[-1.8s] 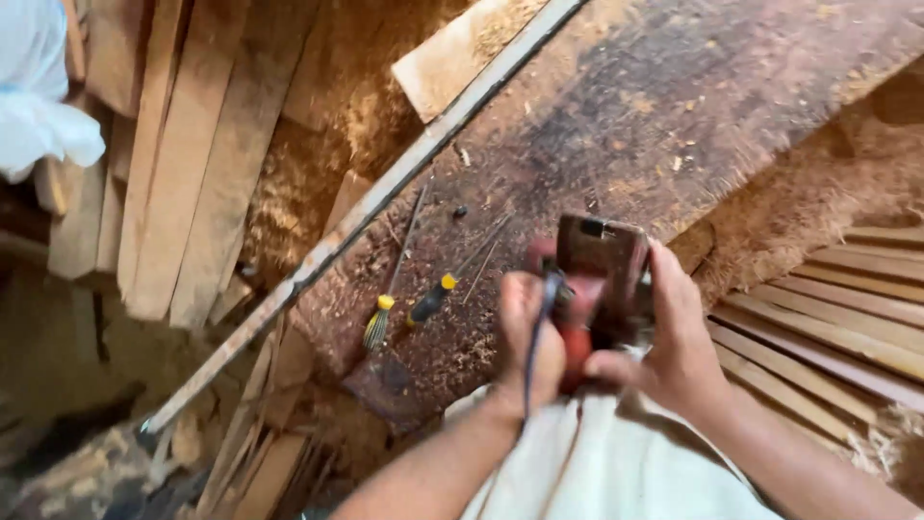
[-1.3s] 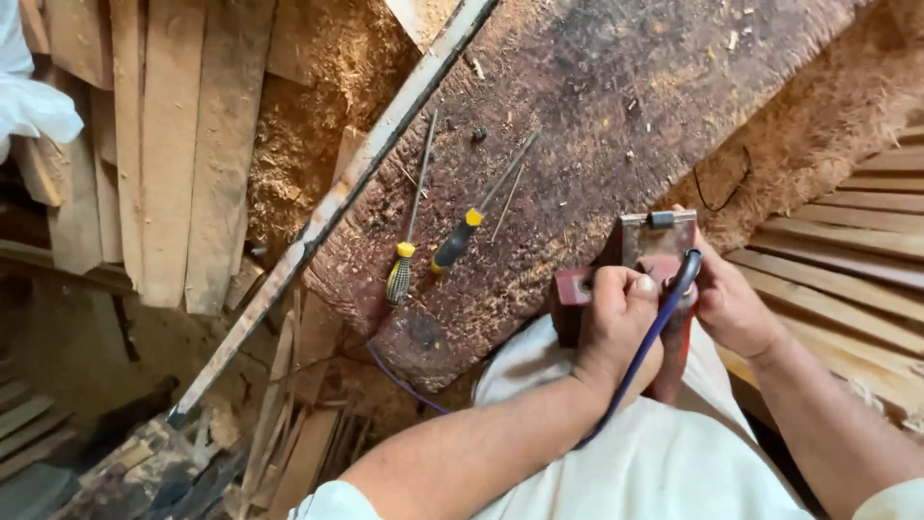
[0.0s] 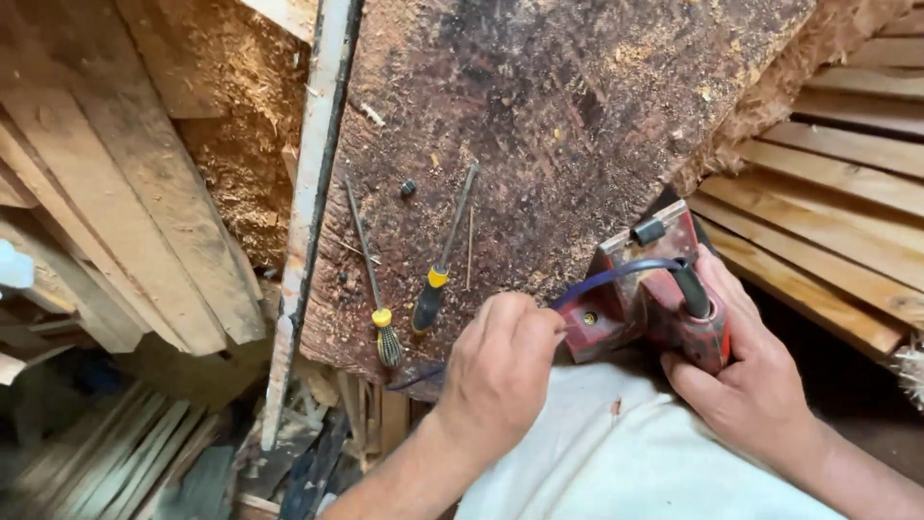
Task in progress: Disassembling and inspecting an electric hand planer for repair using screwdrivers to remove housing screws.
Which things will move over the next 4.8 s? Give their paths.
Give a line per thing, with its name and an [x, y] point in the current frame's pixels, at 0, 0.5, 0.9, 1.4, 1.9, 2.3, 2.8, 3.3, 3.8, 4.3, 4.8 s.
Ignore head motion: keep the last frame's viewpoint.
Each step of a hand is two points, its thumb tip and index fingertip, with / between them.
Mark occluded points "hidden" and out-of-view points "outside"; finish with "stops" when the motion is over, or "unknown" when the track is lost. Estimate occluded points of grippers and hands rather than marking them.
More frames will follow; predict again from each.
red electric hand planer: [647, 293] [642, 283] [636, 279] [633, 279] [636, 271] [641, 273] [635, 273] [636, 274] [634, 263] stops
left hand: [548, 322]/[548, 331] [569, 303]/[568, 319] [570, 312]/[572, 328] [560, 312]/[557, 308] [572, 310]/[560, 308] [562, 290]/[550, 306] [550, 272]/[554, 266] [544, 258]/[549, 267] [572, 282]/[559, 297] [556, 277]/[558, 285] [574, 281]/[562, 289]
right hand: [673, 359]/[694, 267] [671, 351]/[689, 246] [670, 349]/[684, 246] [667, 347]/[681, 243] [663, 339]/[672, 248] [658, 341]/[673, 245] [654, 337]/[673, 237] [658, 340]/[679, 239] [655, 328]/[674, 229] stops

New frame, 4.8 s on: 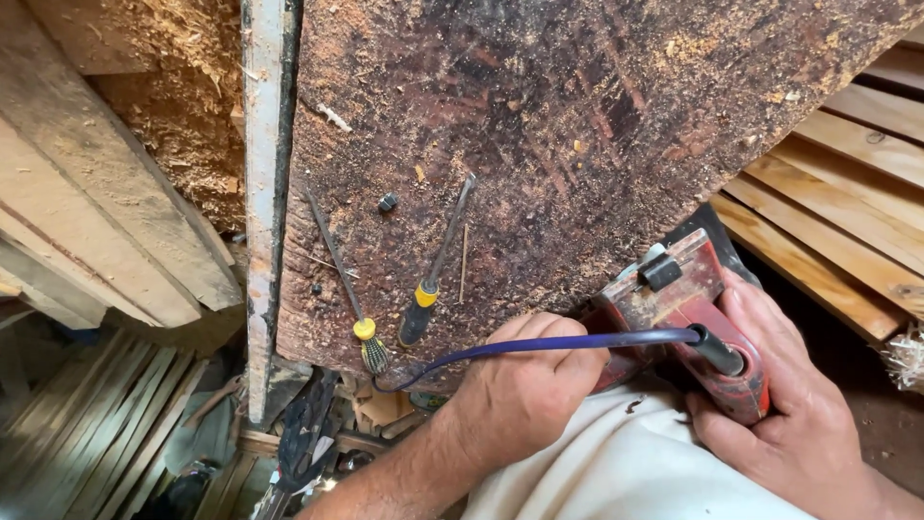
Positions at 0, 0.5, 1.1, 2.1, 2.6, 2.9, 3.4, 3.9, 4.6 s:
red electric hand planer: [673, 321] [671, 320] [669, 322] [658, 318] [657, 320] [661, 321] [645, 330] [636, 348] [646, 336]
small bent metal pin: hidden hidden hidden hidden hidden hidden hidden [447, 293] [509, 246]
left hand: [607, 362]/[590, 363] [590, 362]/[590, 372] [595, 361]/[577, 398] [598, 368]/[589, 390] [583, 348]/[561, 360] [566, 368]/[567, 369] [477, 385]/[488, 369] [427, 314]/[436, 297] [451, 283]/[459, 300]
right hand: [695, 399]/[730, 292] [693, 396]/[729, 294] [699, 394]/[732, 294] [696, 395]/[721, 295] [695, 395]/[718, 292] [693, 396]/[719, 295] [682, 400]/[706, 299] [681, 426]/[697, 311] [698, 414]/[713, 309]

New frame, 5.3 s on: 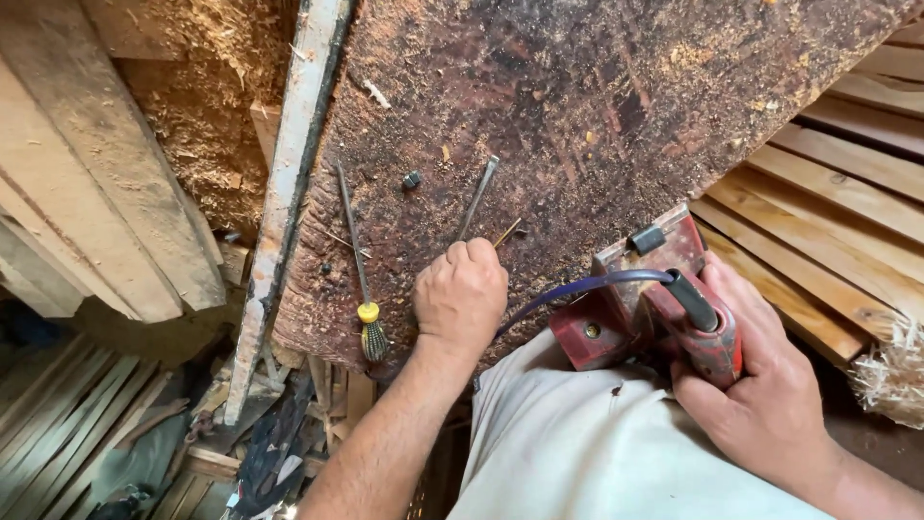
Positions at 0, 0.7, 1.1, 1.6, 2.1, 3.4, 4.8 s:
red electric hand planer: [647, 299] [656, 297] [665, 290] [672, 285] [668, 287] stops
thin wooden stick: [502, 238] [605, 396] [618, 379] [631, 361] [599, 284] [591, 291] [573, 210]
left hand: [474, 251]/[480, 270] [588, 375]/[610, 354] [601, 333]/[608, 320] [619, 342]/[636, 335] [604, 300]/[609, 293] [596, 301]/[593, 294] [474, 212]/[489, 211]

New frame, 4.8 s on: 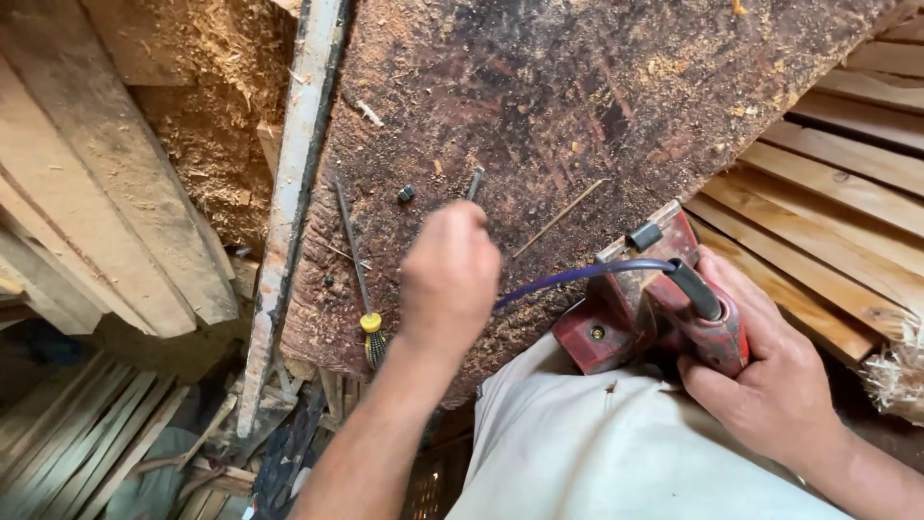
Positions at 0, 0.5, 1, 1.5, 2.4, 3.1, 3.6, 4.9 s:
left hand: [465, 222]/[481, 221] [585, 322]/[587, 312] [589, 313]/[601, 320] [592, 317]/[600, 313] [577, 308]/[579, 304] [590, 310]/[593, 307] [584, 314]/[585, 309] [568, 318]/[574, 329]

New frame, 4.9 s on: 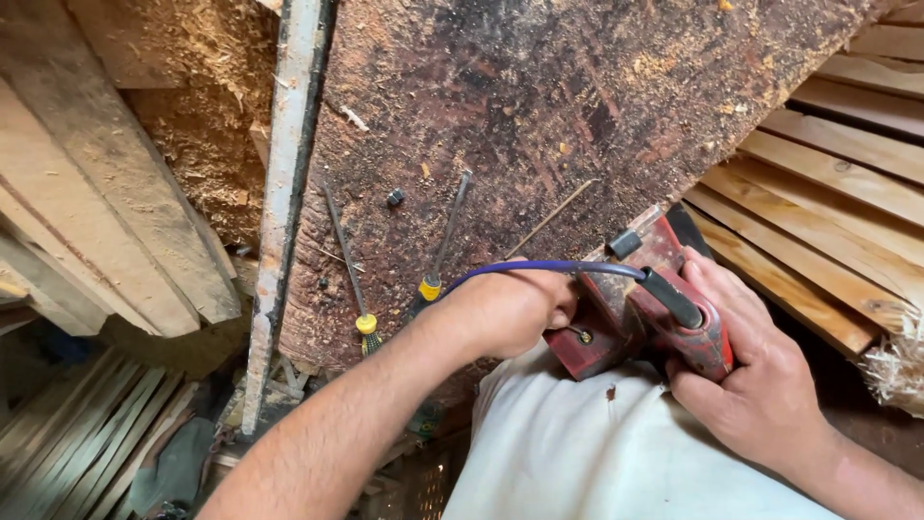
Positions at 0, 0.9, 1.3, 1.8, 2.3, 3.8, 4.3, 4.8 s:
left hand: [555, 321]/[561, 332] [576, 327]/[567, 328] [573, 320]/[573, 329] [553, 330]/[547, 337] [557, 321]/[560, 330] [543, 340]/[556, 332] [568, 337]/[562, 335] [576, 338]/[576, 337]

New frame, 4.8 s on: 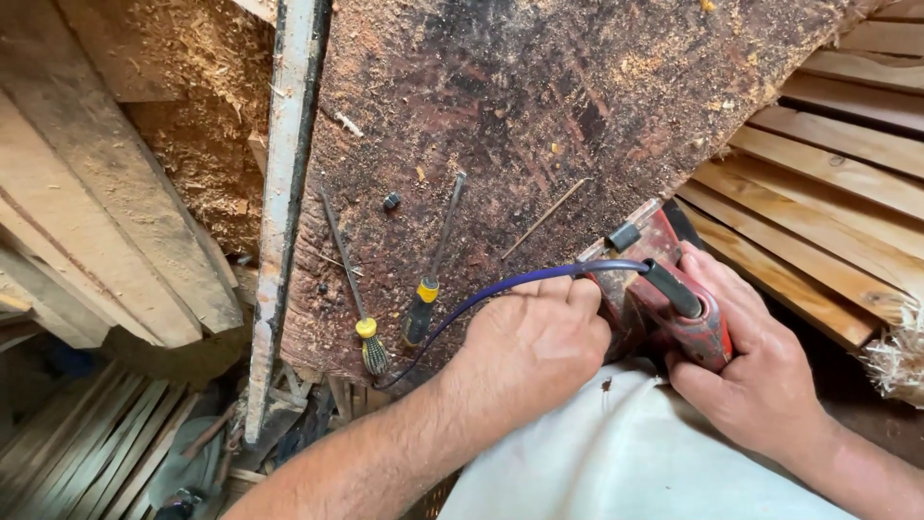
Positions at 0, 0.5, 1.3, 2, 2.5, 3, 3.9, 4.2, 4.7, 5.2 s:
red electric hand planer: [638, 290] [637, 291] [640, 291] [640, 292] [639, 293] [642, 294] [638, 297] [636, 299] [629, 305] [580, 325]
small carbon brush with spring: hidden hidden hidden hidden hidden hidden [581, 174] [581, 174] [539, 274] [495, 381]
left hand: [572, 334]/[573, 332] [574, 319]/[574, 324] [560, 333]/[564, 324] [577, 316]/[566, 328] [556, 342]/[553, 339] [576, 311]/[586, 300] [517, 279]/[531, 258] [522, 238]/[528, 218] [565, 188]/[580, 179] [477, 411]/[480, 389]
right hand: [682, 358]/[683, 264] [679, 357]/[681, 264] [684, 358]/[685, 263] [682, 359]/[684, 261] [681, 360]/[683, 262] [685, 359]/[685, 264] [686, 365]/[689, 270] [681, 365]/[690, 270] [674, 364]/[680, 273] [618, 383]/[617, 283]

